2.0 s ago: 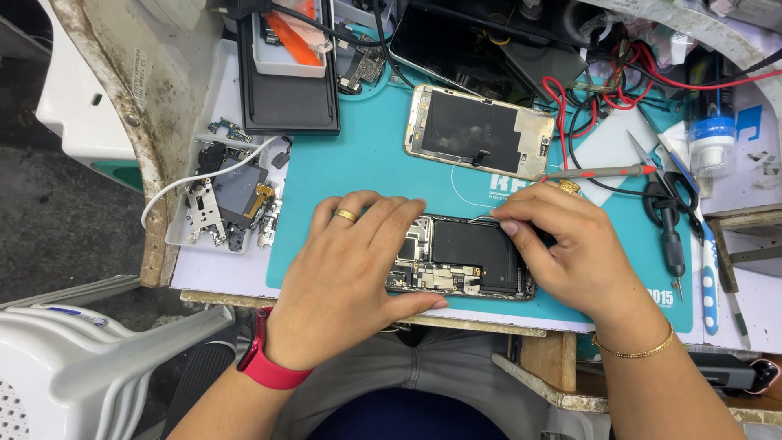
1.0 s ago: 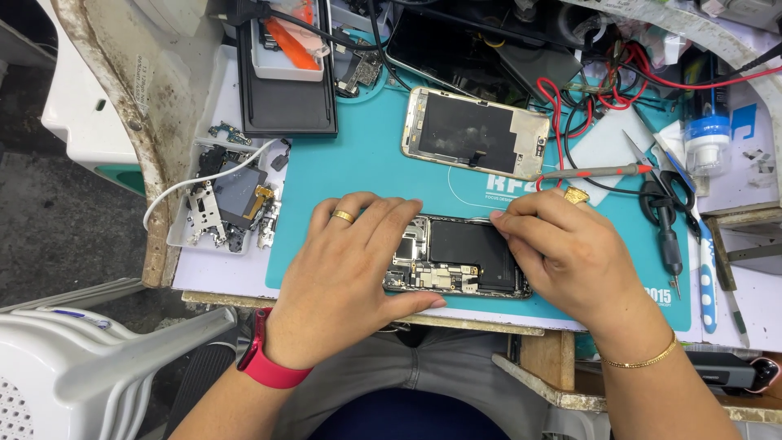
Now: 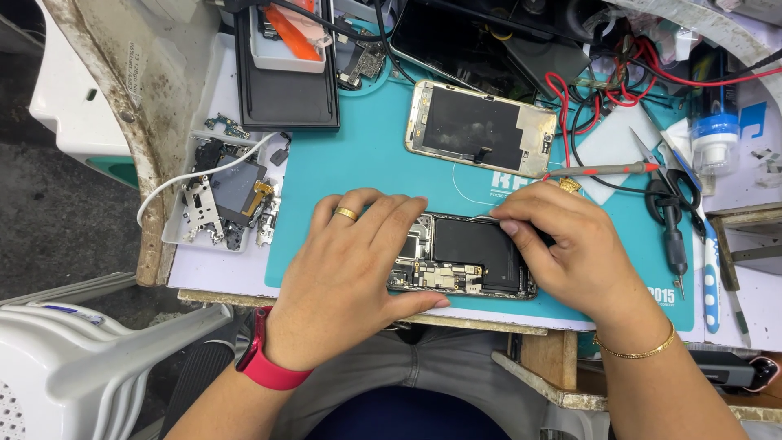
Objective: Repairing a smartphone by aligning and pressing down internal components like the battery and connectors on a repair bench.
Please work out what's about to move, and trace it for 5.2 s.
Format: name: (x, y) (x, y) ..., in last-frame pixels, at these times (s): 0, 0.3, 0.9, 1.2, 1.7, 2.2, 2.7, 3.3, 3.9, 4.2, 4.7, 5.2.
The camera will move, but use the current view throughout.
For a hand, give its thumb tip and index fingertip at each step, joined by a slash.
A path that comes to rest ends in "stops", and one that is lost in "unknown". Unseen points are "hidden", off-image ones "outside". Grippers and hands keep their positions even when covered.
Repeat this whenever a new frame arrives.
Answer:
curved metal tweezers: (492, 219) (494, 219) (495, 220) (499, 216) (501, 220) (499, 221) (496, 220) (496, 220) (493, 218) (497, 214) (502, 214) (494, 246)
left hand: (452, 306)/(419, 200) (453, 307)/(418, 201) (452, 308)/(420, 202) (451, 308)/(418, 201) (453, 306)/(419, 201) (454, 307)/(418, 201) (453, 306)/(418, 200) (453, 307)/(419, 200) (455, 307)/(420, 201) (455, 305)/(420, 201) (456, 309)/(423, 205) (439, 288)/(454, 272)
right hand: (506, 219)/(494, 218) (508, 220)/(495, 218) (509, 219)/(496, 218) (513, 220)/(502, 215) (513, 223)/(506, 215) (516, 226)/(507, 223) (515, 225)/(505, 221) (514, 226)/(504, 222) (507, 223)/(500, 215) (510, 220)/(503, 212) (517, 220)/(508, 212) (510, 251)/(502, 240)

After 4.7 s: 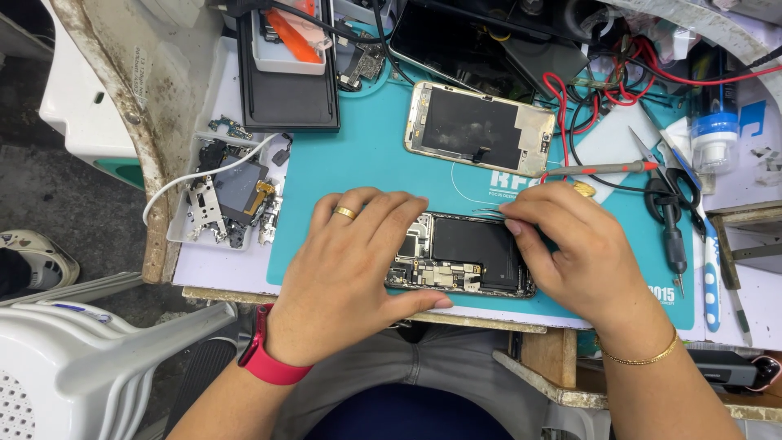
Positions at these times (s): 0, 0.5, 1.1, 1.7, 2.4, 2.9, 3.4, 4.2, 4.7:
curved metal tweezers: (500, 213) (491, 244) (496, 221) (493, 220) (488, 219) (492, 222) (496, 219) (491, 219) (486, 216)
left hand: (454, 306)/(421, 204) (435, 284)/(451, 269) (462, 315)/(430, 220) (456, 300)/(425, 208) stops
right hand: (514, 219)/(506, 211) (507, 248)/(499, 238) (509, 226)/(500, 217) (510, 226)/(500, 221) (503, 228)/(492, 218) (504, 227)/(493, 221) (509, 223)/(501, 217) (510, 223)/(498, 221) (509, 225)/(491, 214)

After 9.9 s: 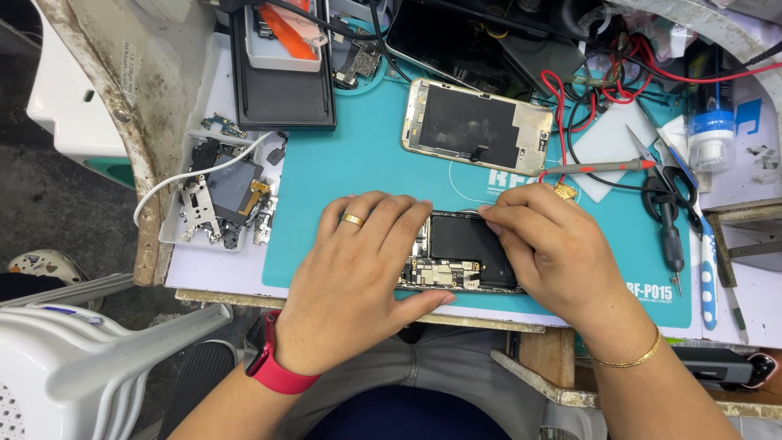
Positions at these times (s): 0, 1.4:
right hand: (504, 218)/(486, 210) (503, 230)/(493, 224)

